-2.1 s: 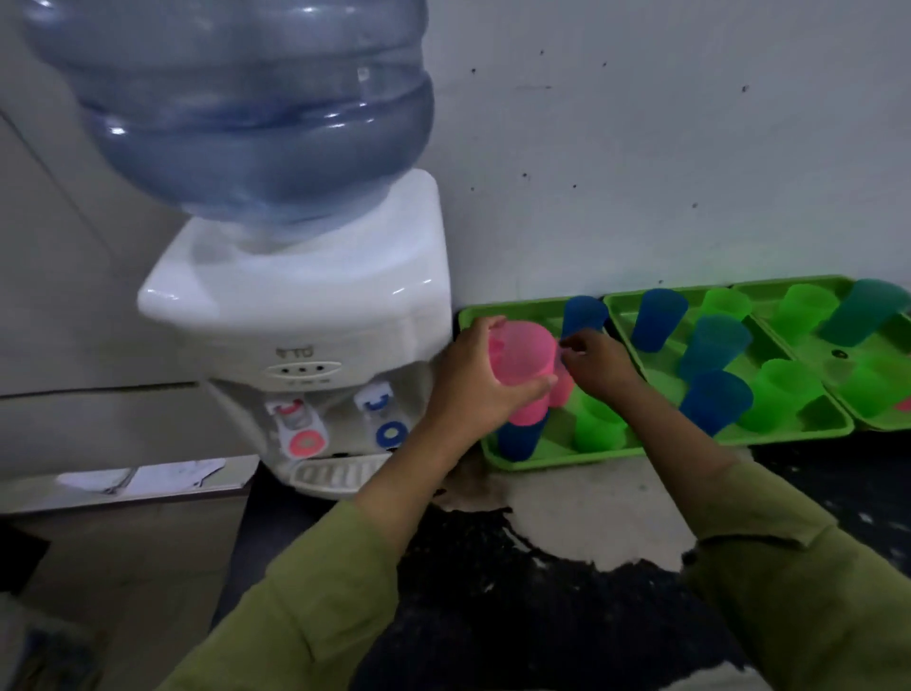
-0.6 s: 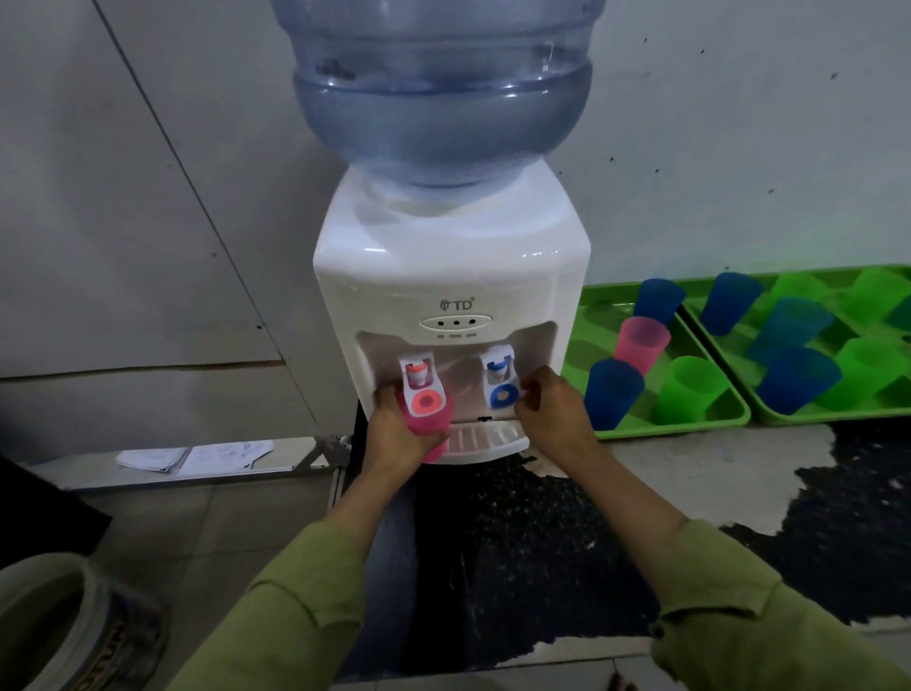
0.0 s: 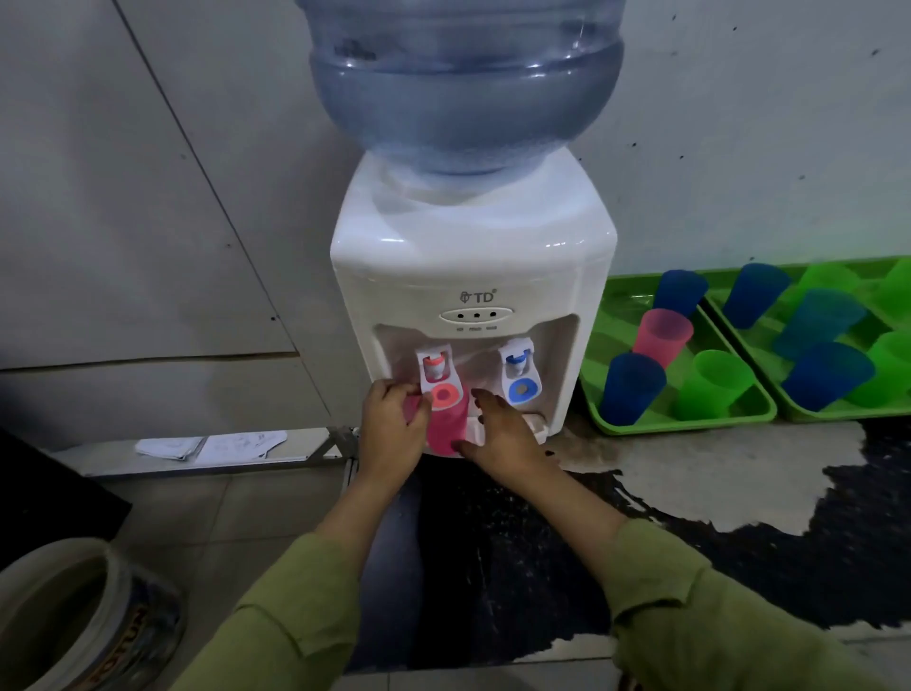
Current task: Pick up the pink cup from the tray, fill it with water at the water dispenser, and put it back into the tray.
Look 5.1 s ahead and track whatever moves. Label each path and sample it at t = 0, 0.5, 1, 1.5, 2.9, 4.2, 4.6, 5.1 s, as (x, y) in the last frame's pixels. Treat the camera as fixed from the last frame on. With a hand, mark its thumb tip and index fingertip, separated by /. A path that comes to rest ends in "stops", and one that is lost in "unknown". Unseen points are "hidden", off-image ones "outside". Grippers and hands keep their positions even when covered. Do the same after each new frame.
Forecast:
pink plastic cup: (444, 422) (447, 424) (443, 418) (443, 411) (443, 411) (457, 439) (523, 451) (647, 369)
red dispenser tap lever: (444, 392) (444, 392) (432, 392) (427, 379) (430, 381) (442, 393) stops
left hand: (426, 398)/(425, 392) (417, 398)/(416, 400) (400, 389)/(410, 402) (392, 371)/(394, 403) (400, 373)/(402, 404) (413, 415)/(413, 414) (468, 462)/(459, 457) (587, 485)/(553, 452)
right hand: (452, 441)/(467, 393) (434, 432)/(456, 385) (434, 434)/(454, 384) (431, 436)/(454, 383) (426, 434)/(452, 386) (447, 466)/(474, 416) (513, 479)/(540, 426) (641, 389)/(670, 343)

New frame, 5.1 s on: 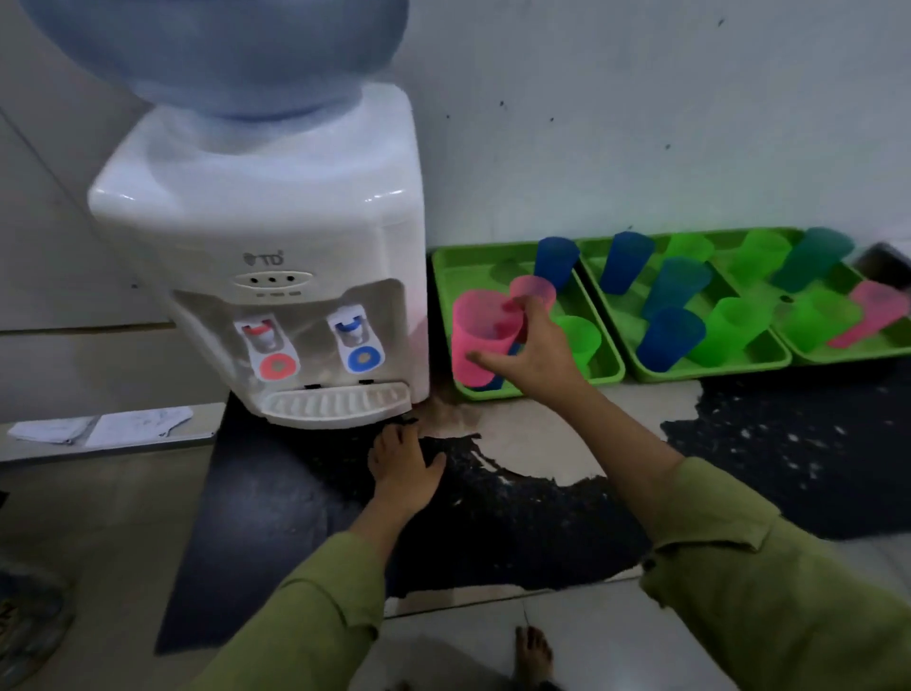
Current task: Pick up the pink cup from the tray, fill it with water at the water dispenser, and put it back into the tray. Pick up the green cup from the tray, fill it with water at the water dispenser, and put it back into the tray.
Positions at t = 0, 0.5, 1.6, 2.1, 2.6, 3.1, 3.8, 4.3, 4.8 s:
pink plastic cup: (484, 335) (500, 240) (486, 275) stops
green plastic cup: (576, 343) (576, 343) (576, 343) (576, 343) (569, 343) (520, 347) (374, 399) (362, 380) (372, 381)
left hand: (441, 450)/(414, 419) (460, 445)/(416, 427) (463, 431)/(414, 427) (462, 446)/(418, 422) (460, 456)/(422, 419) (394, 448)/(372, 419) (327, 406)/(323, 382) (315, 389)/(316, 368) (340, 355)/(337, 356)
right hand: (467, 354)/(502, 308) (490, 252)/(522, 220) (486, 278)/(506, 240) (541, 302)/(572, 267) (552, 353)/(580, 298) (493, 346)/(549, 291) (345, 410)/(393, 354) (334, 387)/(392, 340) (352, 399)/(382, 365)

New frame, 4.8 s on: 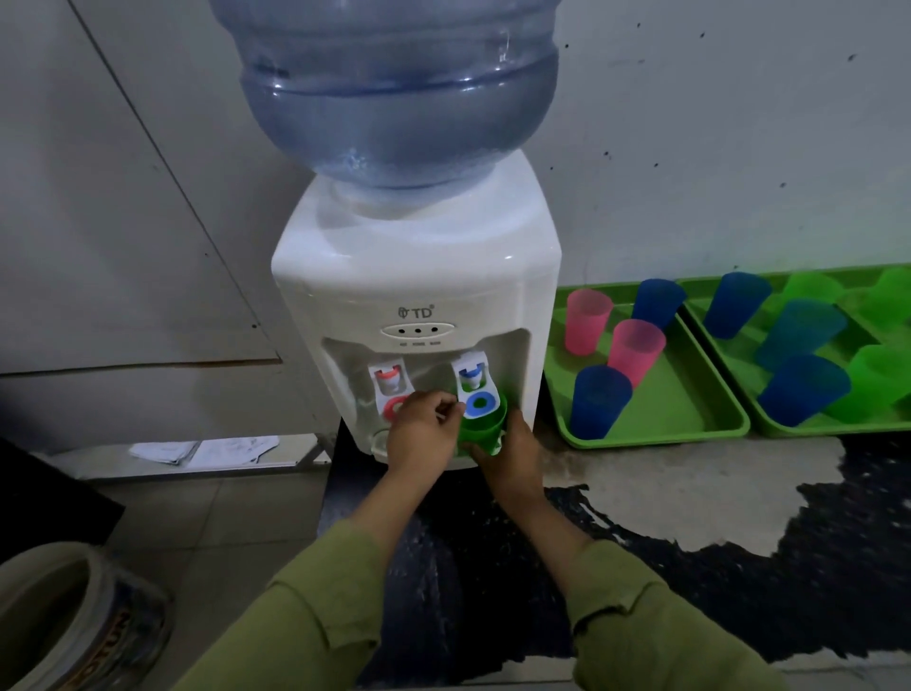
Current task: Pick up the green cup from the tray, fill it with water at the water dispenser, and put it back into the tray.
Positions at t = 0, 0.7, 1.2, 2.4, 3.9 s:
left hand: (459, 400)/(454, 400) (464, 407)/(457, 425) (451, 386)/(453, 416) (457, 387)/(459, 413) (465, 409)/(461, 421)

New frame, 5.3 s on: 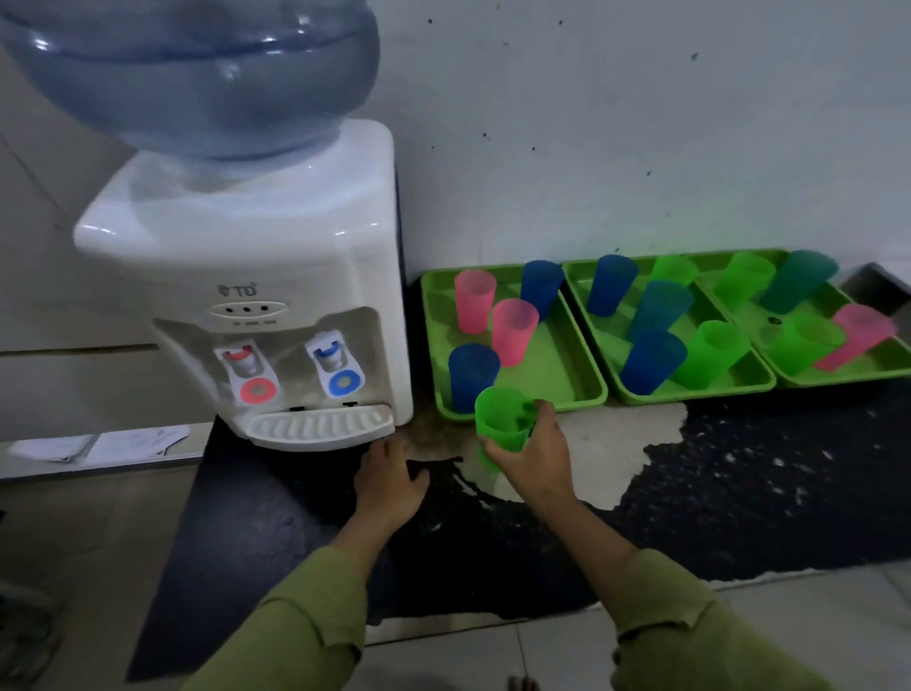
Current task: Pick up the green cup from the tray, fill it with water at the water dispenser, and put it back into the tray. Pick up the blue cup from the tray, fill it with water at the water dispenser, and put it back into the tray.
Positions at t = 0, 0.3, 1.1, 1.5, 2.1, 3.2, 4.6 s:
green plastic cup: (504, 422) (560, 372) stops
blue plastic cup: (471, 375) (471, 375) (471, 375) (471, 376) (467, 371) (272, 420) (270, 409)
left hand: (428, 469)/(403, 441) (448, 485)/(405, 451) (447, 478)/(404, 452) (489, 402)/(443, 361) (493, 377)/(449, 344) (284, 422)/(248, 394) (275, 426)/(245, 389)
right hand: (479, 439)/(524, 405) (537, 386)/(579, 366) (541, 384)/(576, 361) (555, 403)/(598, 362) (537, 418)/(549, 403) (312, 427)/(330, 408) (273, 381)/(279, 402)

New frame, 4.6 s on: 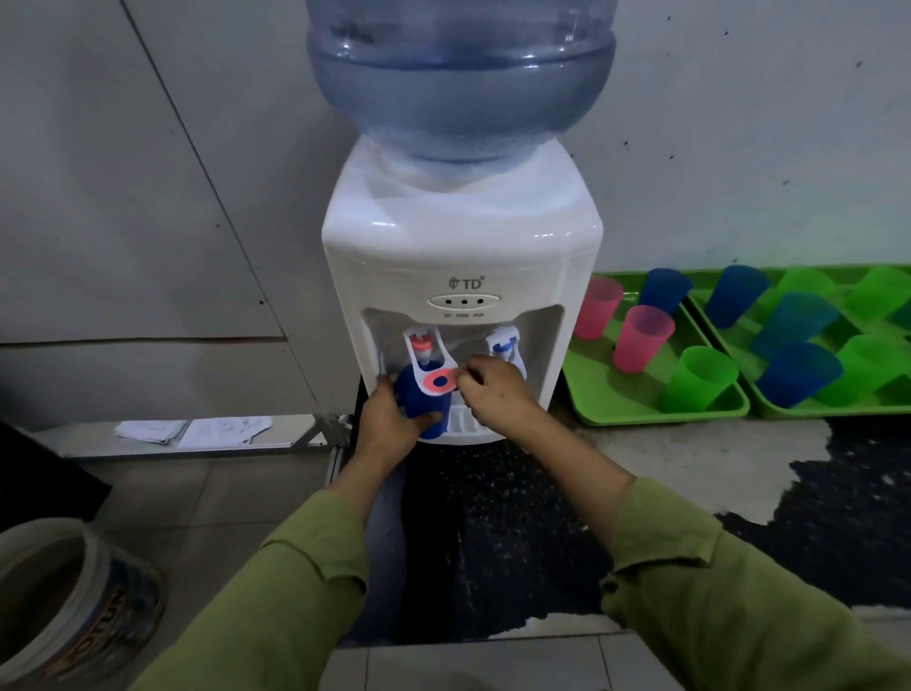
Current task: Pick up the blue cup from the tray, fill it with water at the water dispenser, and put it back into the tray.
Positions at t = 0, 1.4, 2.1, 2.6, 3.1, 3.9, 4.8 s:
blue plastic cup: (423, 400) (424, 398) (425, 398) (423, 399) (424, 399) (419, 403) (433, 417)
red dispenser tap lever: (438, 379) (431, 356) (431, 356) (431, 356) (433, 357) (432, 388) (427, 378)
left hand: (438, 417)/(407, 380) (443, 415)/(406, 374) (443, 412)/(412, 368) (442, 417)/(407, 374) (445, 413)/(405, 372) (440, 415)/(411, 380) (451, 432)/(419, 391)
right hand: (459, 372)/(469, 392) (544, 269)/(576, 219) (542, 270)/(572, 219) (541, 274)/(572, 223) (461, 333)/(475, 348) (445, 384)/(454, 405) (487, 414)/(496, 419)

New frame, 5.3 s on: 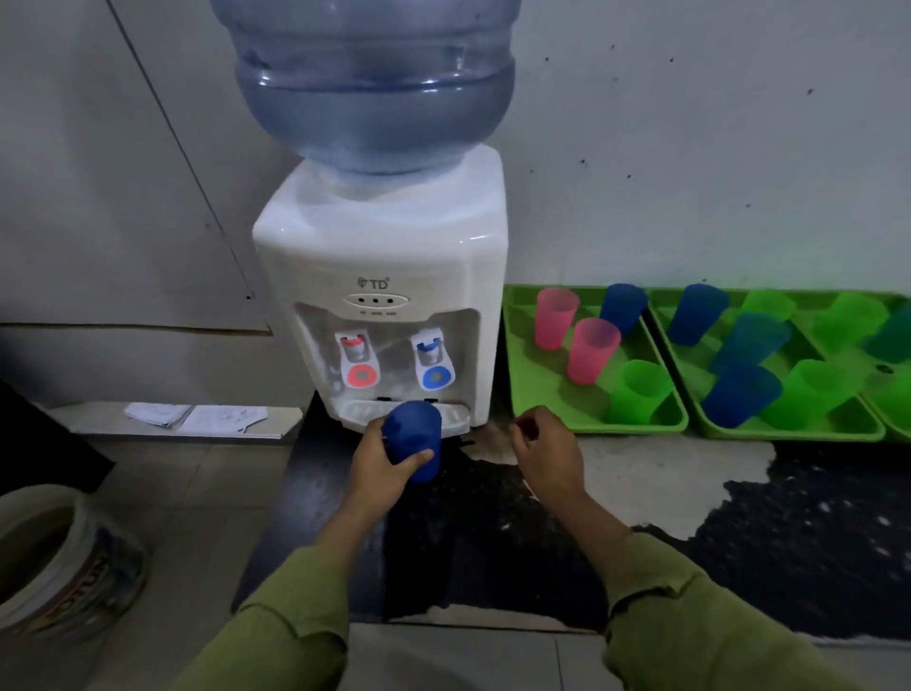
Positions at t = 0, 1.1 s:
blue plastic cup: (413, 437) (567, 383)
left hand: (429, 452)/(399, 418) (584, 396)/(548, 367)
right hand: (514, 428)/(522, 426) (611, 460)/(602, 421)

